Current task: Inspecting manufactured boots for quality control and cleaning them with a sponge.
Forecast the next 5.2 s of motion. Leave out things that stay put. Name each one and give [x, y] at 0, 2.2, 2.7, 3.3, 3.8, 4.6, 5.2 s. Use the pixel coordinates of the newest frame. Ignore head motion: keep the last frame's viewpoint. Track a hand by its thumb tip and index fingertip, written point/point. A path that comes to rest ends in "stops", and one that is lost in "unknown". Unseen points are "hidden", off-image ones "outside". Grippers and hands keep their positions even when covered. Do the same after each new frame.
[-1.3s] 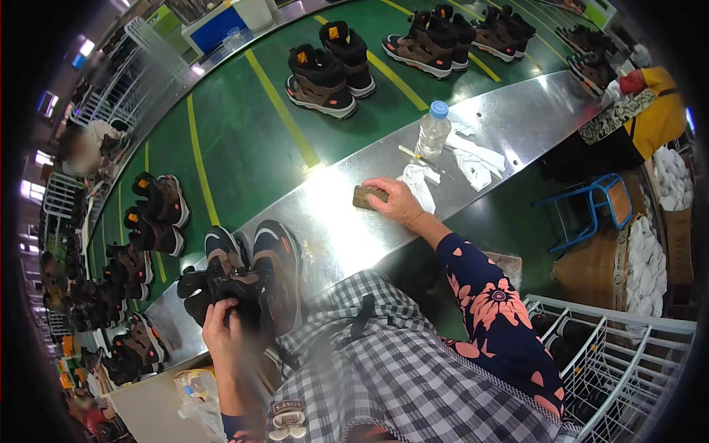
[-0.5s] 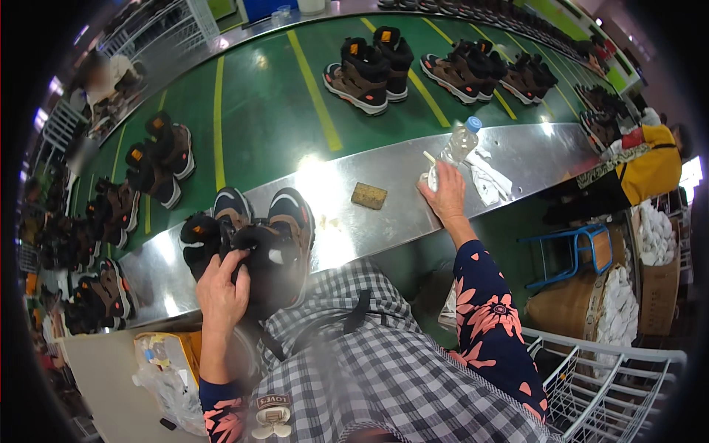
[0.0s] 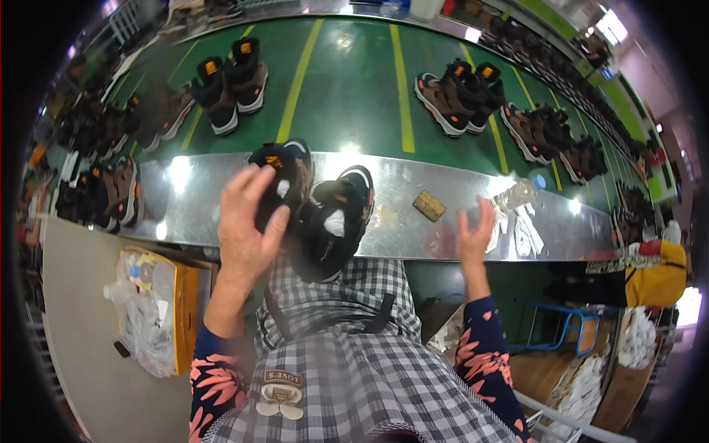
brown and black boot: [281, 183] [294, 211] [298, 211] [292, 210] [291, 213] [292, 223] [292, 221]
brown and black boot: [332, 221] hidden hidden [385, 207] [385, 207] [387, 220] [383, 215]
left hand: [282, 207]/[268, 170] [251, 219]/[261, 212] [253, 221]/[262, 213] [254, 224]/[261, 214] [259, 232]/[264, 217] [251, 237]/[258, 223] [254, 235]/[259, 222]

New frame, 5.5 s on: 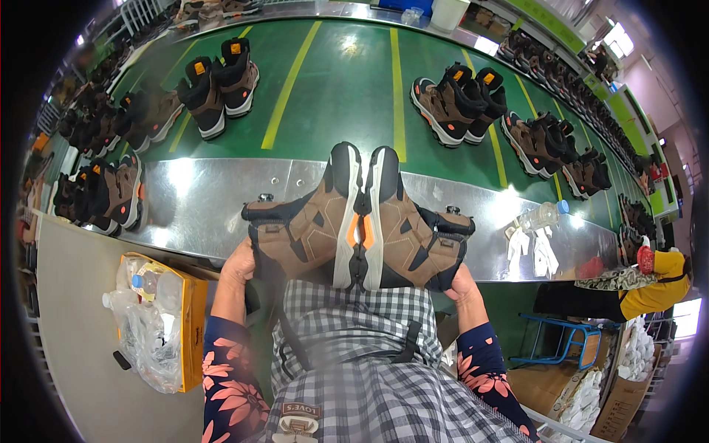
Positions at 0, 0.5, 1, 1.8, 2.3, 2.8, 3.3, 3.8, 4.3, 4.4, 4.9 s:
brown and black boot: [310, 227] [310, 226] [263, 211] [271, 218] [264, 226] [273, 230] [275, 229] [273, 238] [334, 197] [337, 188] [310, 177]
brown and black boot: [412, 230] [409, 229] [384, 219] [387, 220] [378, 223] [379, 221] [381, 226] [377, 238] [405, 196] [410, 184] [392, 190]
left hand: [276, 242]/[282, 231] [269, 229]/[276, 216] [262, 253]/[282, 222] [311, 273]/[326, 255] [315, 277]/[327, 257] [272, 244]/[271, 221] [254, 209]/[256, 201] [242, 233]/[245, 221] [318, 203]/[342, 203] [323, 196]/[352, 199] [303, 190]/[301, 178]
right hand: [435, 259]/[429, 246] [439, 250]/[432, 240] [405, 252]/[400, 224] [371, 292]/[361, 286] [421, 228]/[430, 212] [420, 229]/[429, 217] [413, 228]/[420, 213] [414, 241]/[416, 223] [421, 219]/[406, 210] [425, 215]/[408, 206] [397, 229]/[396, 215]

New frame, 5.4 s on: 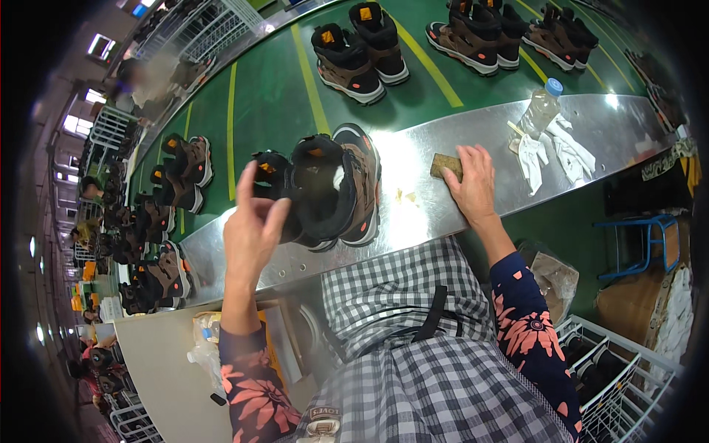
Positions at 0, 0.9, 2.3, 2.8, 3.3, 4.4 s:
brown cleaning sponge: [446, 167] [450, 169] [375, 203] [321, 197] [281, 246] [386, 177]
brown and black boot: [277, 199] [362, 258] [354, 287] [352, 286] [356, 297] [235, 209]
brown and black boot: [336, 186] [301, 233] [293, 277] [295, 274] [293, 288] [247, 156]
left hand: [278, 203]/[249, 169] [307, 281]/[303, 249] [312, 322]/[309, 302] [307, 306]/[306, 288] [305, 298]/[307, 284] [217, 185]/[210, 161]
right hand: [444, 174]/[454, 155] [449, 175]/[454, 156] [366, 213]/[365, 188] [319, 204]/[317, 182] [290, 257]/[288, 238] [388, 179]/[389, 166]

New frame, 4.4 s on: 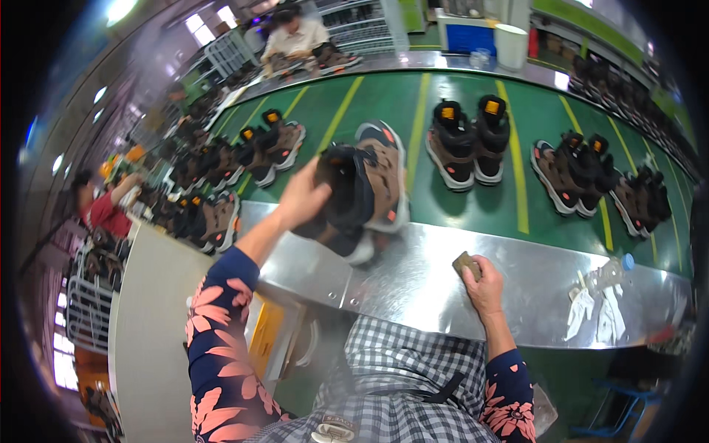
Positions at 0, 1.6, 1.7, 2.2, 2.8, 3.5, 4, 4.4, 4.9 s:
brown cleaning sponge: [466, 267] [487, 259] [494, 269] [493, 270] [492, 271] [492, 271] [492, 271] [492, 271] [492, 262]
brown and black boot: [327, 216] [311, 167] stops
brown and black boot: [368, 179] [344, 158] stops
brown and black boot: [450, 144] [374, 252] [365, 266] [362, 275] [381, 290] [388, 290] [372, 281] [375, 279] [393, 286]
brown and black boot: [491, 138] [424, 271] [415, 295] [422, 288] [474, 307] [470, 300] [468, 302] [463, 298] [463, 298]
left hand: [326, 186]/[332, 161] [404, 295]/[405, 275] [393, 328]/[398, 313] [345, 288]/[333, 253] [329, 289]/[346, 280] [354, 289]/[360, 284] [336, 280]/[347, 281] [335, 278]/[346, 280] [352, 279]/[362, 278]
right hand: [466, 269]/[473, 259] [488, 261]/[497, 248] [493, 269]/[502, 256] [456, 297]/[480, 268] [510, 324]/[502, 310] [500, 322]/[494, 310] [490, 324]/[485, 314] [535, 299]/[538, 302] [490, 263]/[500, 256]

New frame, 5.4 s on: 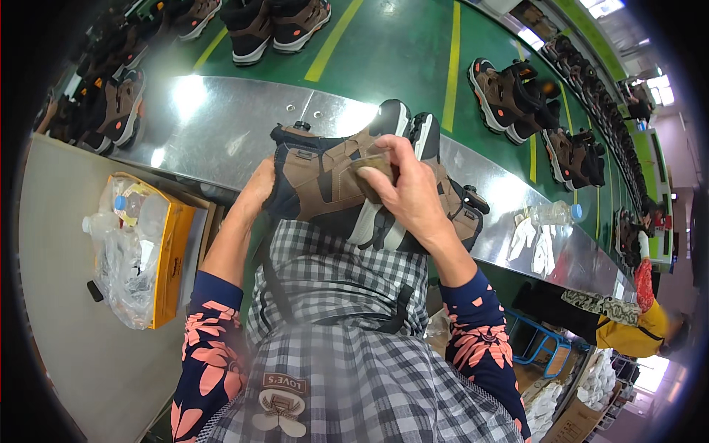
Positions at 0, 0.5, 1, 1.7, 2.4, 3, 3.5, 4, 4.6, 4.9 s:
brown cleaning sponge: [373, 173] [369, 178] [371, 170] [370, 181] [372, 180] [496, 203] [491, 221] stops
brown and black boot: [335, 177] [337, 180] [337, 178] [336, 182] [337, 181] [325, 177] [314, 173] [318, 171] [332, 173] [302, 134]
left hand: [291, 166]/[300, 162] [287, 156]/[302, 158] [288, 154]/[300, 155] [288, 156]/[302, 159] [290, 154]/[302, 158] [284, 156]/[292, 155] [269, 155]/[279, 156] [279, 158]/[287, 157] [281, 166]/[291, 154] [247, 147]/[261, 107]
right hand: [369, 171]/[379, 148] [361, 176]/[365, 164] [365, 170]/[370, 158] [364, 178]/[369, 168] [363, 181]/[367, 171] [503, 193]/[503, 183] [498, 222]/[505, 216] [427, 265]/[418, 262] [462, 252]/[458, 241] [457, 250]/[453, 242]

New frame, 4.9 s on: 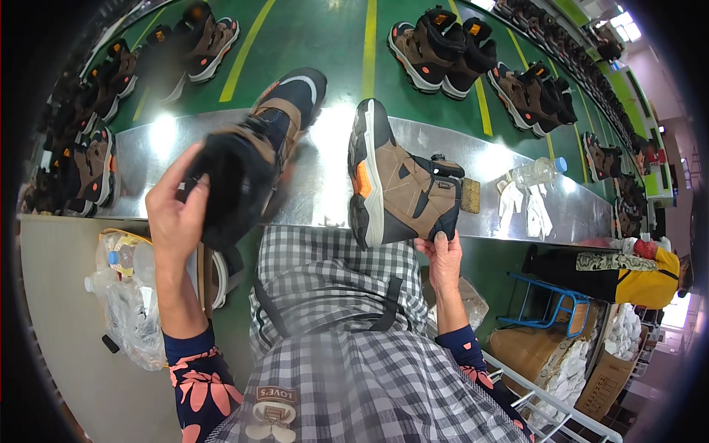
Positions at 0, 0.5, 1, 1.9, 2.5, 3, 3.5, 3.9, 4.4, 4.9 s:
brown and black boot: [255, 155] [255, 166] [255, 166] [255, 166] [255, 166] [255, 166] [255, 166] [253, 163] [303, 172] [278, 160]
brown and black boot: [401, 184] [399, 181] [362, 190] [372, 206] [373, 207] [388, 208] [392, 196] [392, 196] [382, 174] [366, 173]
left hand: [202, 184]/[203, 145] [313, 239]/[326, 212] [369, 245]/[356, 194] [302, 225]/[322, 218] [296, 220]/[317, 216] [323, 241]/[341, 229] [262, 202]/[271, 177] [239, 135]/[228, 136] [316, 156]/[318, 131] [279, 181]/[280, 174]
right hand: [440, 232]/[436, 224] [446, 229]/[445, 220] [398, 273]/[401, 254] [388, 252]/[405, 223] [385, 262]/[401, 217] [405, 254]/[420, 224] [417, 232]/[425, 208] [426, 218]/[425, 207] [405, 216]/[381, 208] [379, 213]/[340, 226]

